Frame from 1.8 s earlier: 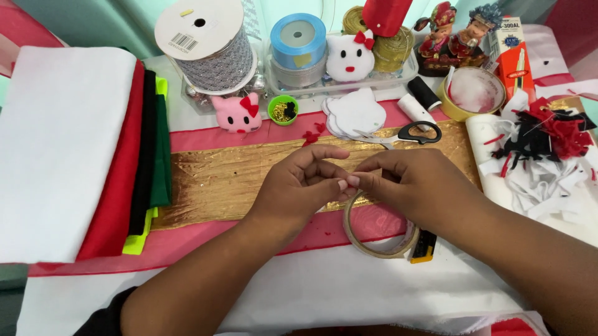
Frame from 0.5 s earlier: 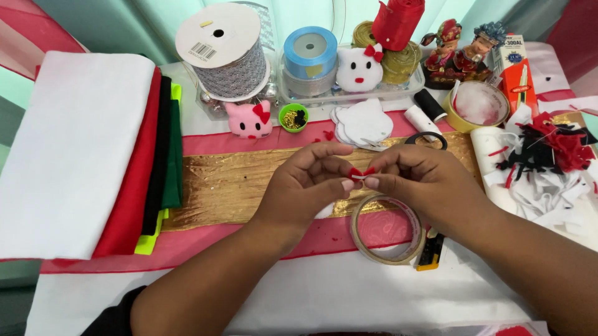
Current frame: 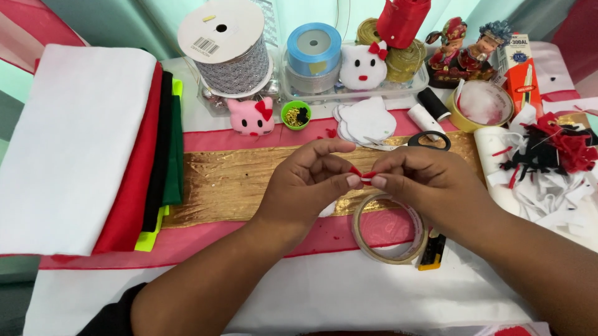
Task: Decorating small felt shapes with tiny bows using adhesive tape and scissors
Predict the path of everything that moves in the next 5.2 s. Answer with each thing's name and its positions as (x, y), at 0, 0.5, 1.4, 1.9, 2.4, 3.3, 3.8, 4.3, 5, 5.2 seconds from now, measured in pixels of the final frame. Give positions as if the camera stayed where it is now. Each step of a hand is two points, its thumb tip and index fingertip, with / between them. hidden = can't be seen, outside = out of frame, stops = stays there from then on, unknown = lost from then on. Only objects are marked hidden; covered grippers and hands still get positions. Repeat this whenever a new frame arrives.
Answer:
red felt bow: hidden hidden (317, 149) (317, 156) (307, 158) hidden hidden hidden hidden hidden
roll of white adhesive tape: (390, 228) (390, 228) (390, 228) (390, 228) (390, 228) (323, 119) (323, 129) (323, 141) stops
black-handled scissors: (408, 145) (408, 145) (408, 145) (408, 145) (401, 161) (407, 154) (375, 163) (365, 173) stops
left hand: (356, 181)/(353, 149) (358, 182)/(356, 151) (302, 148)/(314, 142) (305, 160)/(317, 155) (311, 156)/(316, 143) (318, 151)/(321, 136) (310, 160)/(312, 152) (335, 158)/(299, 177) (339, 161)/(303, 178) (340, 160)/(302, 178)
right hand: (376, 180)/(376, 181) (374, 176)/(371, 182) (390, 172)/(381, 171) (439, 131)/(434, 126) (424, 171)/(413, 147) (412, 168)/(420, 127) (392, 195)/(394, 145) (381, 213)/(380, 165) stops

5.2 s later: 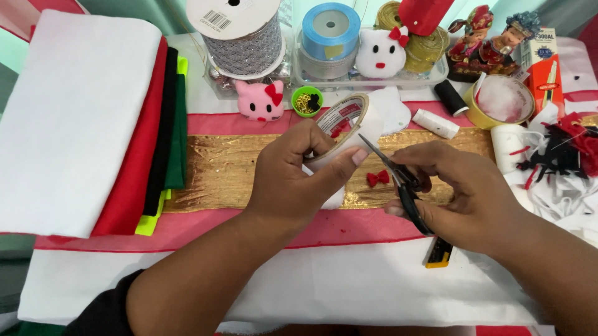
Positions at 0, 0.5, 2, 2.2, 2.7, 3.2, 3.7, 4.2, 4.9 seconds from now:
roll of white adhesive tape: (341, 129) (341, 130) (339, 128) (338, 127) (337, 122) (396, 229) (392, 235) stops
black-handled scissors: (392, 168) (389, 165) (400, 164) (408, 166) (489, 150) (425, 128) (401, 132) (404, 131) (423, 167)
small strip of white tape: hidden hidden hidden hidden (392, 144) (392, 144) hidden hidden (380, 184)
left hand: (358, 152)/(316, 169) (358, 155)/(320, 171) (357, 151)/(319, 169) (357, 150)/(317, 168) (353, 140)/(316, 161) (414, 287)/(381, 258) (400, 290)/(383, 266) (387, 207)/(393, 197) (368, 178)/(366, 181)
right hand: (392, 208)/(398, 160) (393, 209)/(400, 161) (394, 204)/(399, 158) (399, 197)/(400, 157) (425, 166)/(438, 115) (414, 146)/(405, 105) (403, 147)/(395, 104) (403, 144)/(405, 114) (392, 186)/(394, 147)

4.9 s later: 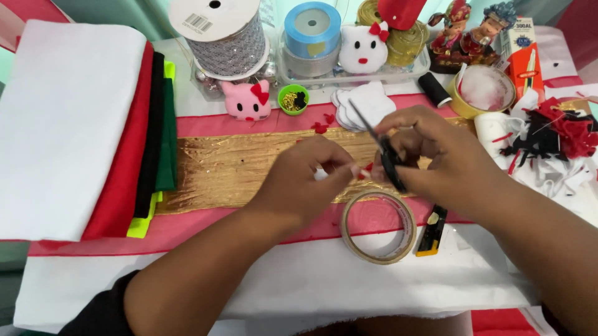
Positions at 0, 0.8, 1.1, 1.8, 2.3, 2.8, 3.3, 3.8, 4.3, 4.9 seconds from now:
black-handled scissors: (382, 144) (350, 156) (347, 151) (346, 149) (352, 147) (354, 147) (356, 148) (358, 157) (356, 165) (362, 152)
small strip of white tape: (364, 174) (317, 114) (325, 119) (329, 118) (331, 117) (329, 117) (321, 119) (323, 120) (315, 121) (279, 91)
left hand: (353, 168)/(351, 172) (305, 122)/(319, 115) (314, 128)/(327, 119) (316, 129)/(330, 113) (318, 129)/(332, 114) (317, 129)/(332, 116) (314, 125)/(327, 108) (313, 123)/(332, 118) (306, 123)/(324, 120) (271, 100)/(283, 86)
right hand: (376, 175)/(376, 137) (361, 185)/(358, 150) (365, 183)/(358, 146) (368, 184)/(360, 146) (368, 183)/(362, 146) (372, 175)/(362, 144) (376, 172)/(363, 142) (366, 185)/(356, 152) (382, 183)/(360, 154) (388, 154)/(375, 145)

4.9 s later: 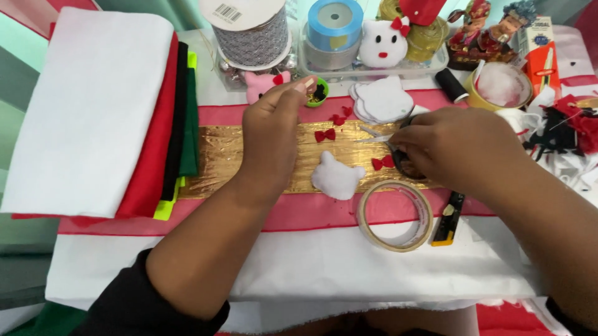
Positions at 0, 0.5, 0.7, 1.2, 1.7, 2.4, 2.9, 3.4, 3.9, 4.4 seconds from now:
small strip of white tape: (308, 82) (307, 81) (312, 81) (308, 81) (353, 112) (355, 123) (354, 123) (364, 131) (365, 133) (356, 126)
left hand: (301, 89)/(311, 77) (299, 87)/(311, 75) (300, 90)/(317, 76) (297, 88)/(315, 74) (343, 114)/(361, 107) (350, 121)/(359, 134) (345, 122)/(360, 126) (355, 129)/(370, 131) (356, 131)/(372, 133) (348, 127)/(337, 151)
right hand: (409, 147)/(395, 139) (322, 89)/(343, 94) (325, 88)/(338, 99) (333, 75)/(334, 80) (387, 137)/(389, 126) (380, 148)/(372, 137) (387, 131)/(377, 125) (388, 145)/(375, 122) (377, 142)/(371, 121) (388, 137)/(380, 118)

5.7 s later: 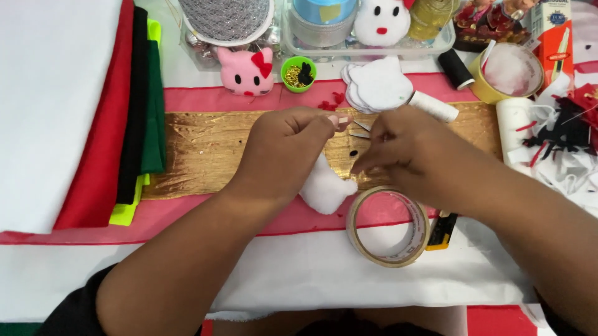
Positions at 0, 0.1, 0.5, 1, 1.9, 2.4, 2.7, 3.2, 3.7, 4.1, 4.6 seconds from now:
small strip of white tape: (343, 119) (342, 119) (337, 109) (299, 67) (301, 68) (299, 64) (300, 67) (297, 61) (405, 181) (402, 206) (388, 192)
tiny black felt oval: (359, 167) (358, 170) (358, 170) hidden hidden hidden hidden hidden hidden (419, 135) (404, 196)
left hand: (338, 120)/(309, 148) (333, 117)/(308, 148) (322, 114)/(345, 109) (284, 75)/(306, 62) (285, 77)/(311, 65) (283, 75)/(307, 57) (286, 79)/(309, 61) (282, 74)/(305, 54) (398, 193)/(440, 210) (382, 211)/(416, 192) (370, 199)/(395, 176)
right hand: (373, 166)/(353, 169) (396, 135)/(368, 142) (370, 159)/(356, 160) (356, 165)/(356, 168) (311, 77)/(301, 72) (315, 71)/(302, 65) (312, 77)/(297, 66) (310, 52)/(295, 32) (420, 110)/(422, 81) (426, 131)/(451, 92) (421, 196)/(456, 160)

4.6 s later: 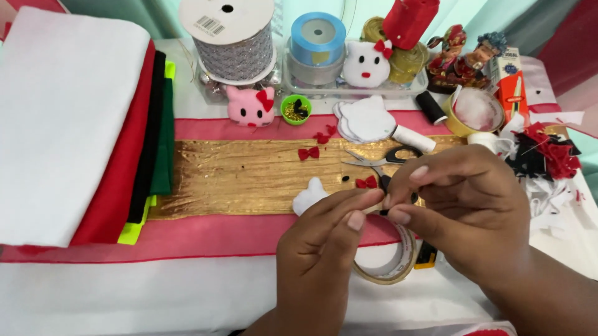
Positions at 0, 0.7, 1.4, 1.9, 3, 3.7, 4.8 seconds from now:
small strip of white tape: (371, 209) (356, 198) (359, 199) (360, 199) (344, 192) (357, 194) (303, 201)
tiny black felt oval: (384, 212) (379, 195) (378, 197) (386, 180) (339, 261) (340, 263) (324, 259)
left hand: (356, 215)/(377, 196) (344, 205)/(363, 183) (347, 203)/(368, 183) (349, 206)/(367, 186) (334, 198)/(358, 180) (347, 199)/(366, 175) (297, 211)/(316, 183)
right hand: (399, 212)/(424, 181) (391, 196)/(407, 173) (384, 198)/(387, 159) (375, 188)/(370, 171) (367, 216)/(373, 204) (376, 186)/(373, 187) (339, 256)/(340, 262)

